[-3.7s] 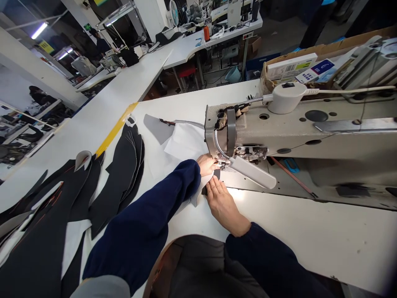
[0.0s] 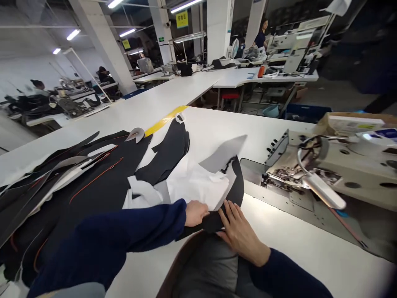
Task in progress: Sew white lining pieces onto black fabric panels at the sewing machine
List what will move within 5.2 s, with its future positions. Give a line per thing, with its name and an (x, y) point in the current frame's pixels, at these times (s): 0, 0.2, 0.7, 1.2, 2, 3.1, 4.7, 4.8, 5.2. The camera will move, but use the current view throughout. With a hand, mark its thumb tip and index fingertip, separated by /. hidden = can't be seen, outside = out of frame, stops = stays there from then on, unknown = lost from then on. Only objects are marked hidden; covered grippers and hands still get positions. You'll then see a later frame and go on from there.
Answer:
grey-backed panel with white lining: (195, 182) (192, 196) (204, 207) (215, 205) (228, 195) (212, 196) (222, 183) (227, 183) (226, 177)
small curved black fabric panel: (232, 197) (238, 189) (240, 204) (251, 215) (262, 210) hidden hidden hidden hidden
left hand: (207, 212)/(203, 214) (225, 202)/(223, 193) (234, 177)/(232, 170) (248, 198)/(246, 188) (261, 194)/(258, 185) (250, 226)/(254, 213) (245, 221)/(253, 213) (243, 220)/(252, 213) (251, 209)/(258, 202)
right hand: (219, 228)/(219, 208) (227, 231)/(222, 213) (227, 244)/(220, 225) (227, 240)/(226, 242) (232, 242)/(233, 243) (221, 258)/(210, 241) (223, 249)/(212, 238) unknown

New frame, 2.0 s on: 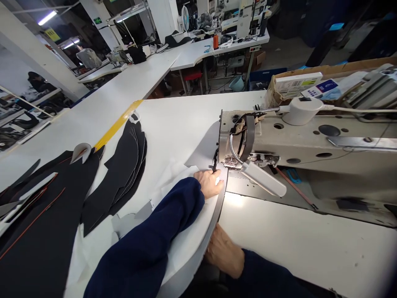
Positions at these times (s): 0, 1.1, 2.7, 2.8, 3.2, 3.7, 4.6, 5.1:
grey-backed panel with white lining: (189, 195) (184, 197) (194, 178) (195, 178) (196, 171) (196, 164) (195, 157) (193, 152)
small curved black fabric panel: (223, 201) hidden hidden hidden hidden hidden hidden (203, 218)
left hand: (222, 182)/(220, 172) (213, 222)/(218, 205) (208, 219)/(216, 206) (206, 217)/(216, 205) (214, 202)/(221, 191) (219, 188)/(223, 177) (219, 186)/(222, 181) (223, 174)/(220, 171)
right hand: (201, 243)/(202, 243) (185, 270)/(172, 256) (190, 256)/(178, 248) unknown

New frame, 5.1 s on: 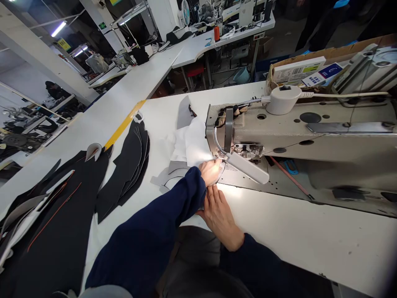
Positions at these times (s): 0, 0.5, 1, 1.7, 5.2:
small curved black fabric panel: (200, 209) (204, 201) (207, 200) (210, 196) hidden
right hand: (197, 209)/(205, 191) (208, 202)/(215, 184) (207, 204)/(213, 187) (206, 199)/(210, 185) unknown

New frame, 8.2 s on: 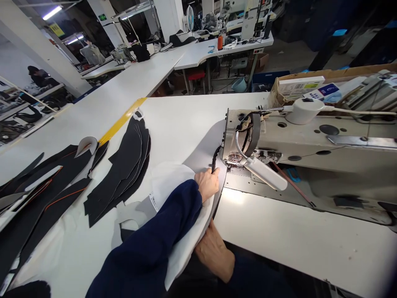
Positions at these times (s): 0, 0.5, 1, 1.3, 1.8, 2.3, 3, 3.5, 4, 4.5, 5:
grey-backed panel with white lining: (183, 190) (186, 191) (185, 189) (182, 188) (185, 189) (187, 182) (190, 172) (191, 168) (191, 159) (191, 158) (191, 156)
small curved black fabric panel: (216, 204) (217, 208) (218, 212) (219, 215) (221, 213) (226, 203) (225, 194) (223, 195) (222, 197) stops
left hand: (217, 178)/(219, 169) (221, 178)/(223, 168) (222, 188)/(223, 175) (222, 187)/(225, 177) (218, 228)/(222, 208) (222, 208)/(226, 197) (218, 201)/(223, 189) (218, 193)/(223, 186) (221, 176)/(225, 174) (221, 188)/(224, 186) (226, 183)/(227, 179)

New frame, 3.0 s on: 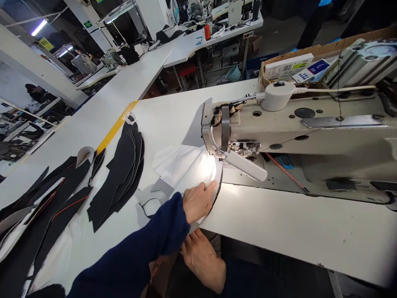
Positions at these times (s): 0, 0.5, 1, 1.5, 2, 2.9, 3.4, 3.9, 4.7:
grey-backed panel with white lining: (186, 170) (187, 166) (185, 156) (186, 155) (185, 153) (185, 151) (185, 151) (186, 150) (183, 147)
small curved black fabric panel: (219, 188) (217, 189) (216, 191) (214, 193) (213, 191) (210, 187) (200, 193) (198, 192) (192, 202)
left hand: (210, 196)/(215, 183) (210, 187)/(216, 181) (213, 171)/(217, 169) (213, 182)/(216, 180) (217, 177)/(219, 173) (214, 178)/(218, 171) (207, 173)/(213, 172) (212, 173)/(217, 175) (215, 170)/(211, 167)
right hand: (186, 245)/(182, 237) (183, 238)/(179, 229) (187, 231)/(186, 232) (193, 224)/(192, 221) (196, 211)/(194, 203) (201, 209)/(196, 202) (199, 208)/(198, 194) (200, 206)/(198, 193) (213, 193)/(209, 186)

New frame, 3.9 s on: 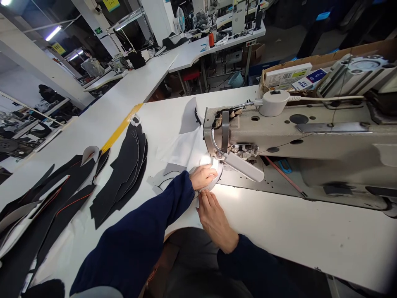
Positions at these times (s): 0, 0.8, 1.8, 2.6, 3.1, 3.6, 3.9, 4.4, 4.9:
small curved black fabric panel: (198, 193) (192, 202) hidden (208, 203) (206, 203) (208, 202) (210, 201) (203, 198) (204, 185)
left hand: (213, 175)/(217, 177) (215, 172)/(212, 169) (214, 168)/(212, 166) (217, 163)/(216, 164) (213, 178)/(217, 176) (216, 177)/(218, 176) (215, 171)/(217, 165) (216, 170)/(214, 171) (217, 165)/(216, 166)
right hand: (199, 206)/(199, 193) (213, 193)/(209, 187) (207, 196)/(206, 184) (217, 189)/(216, 182) (220, 194)/(216, 188) (222, 192)/(214, 184) (221, 195)/(213, 184) (205, 204)/(207, 190) (200, 200)/(203, 187)

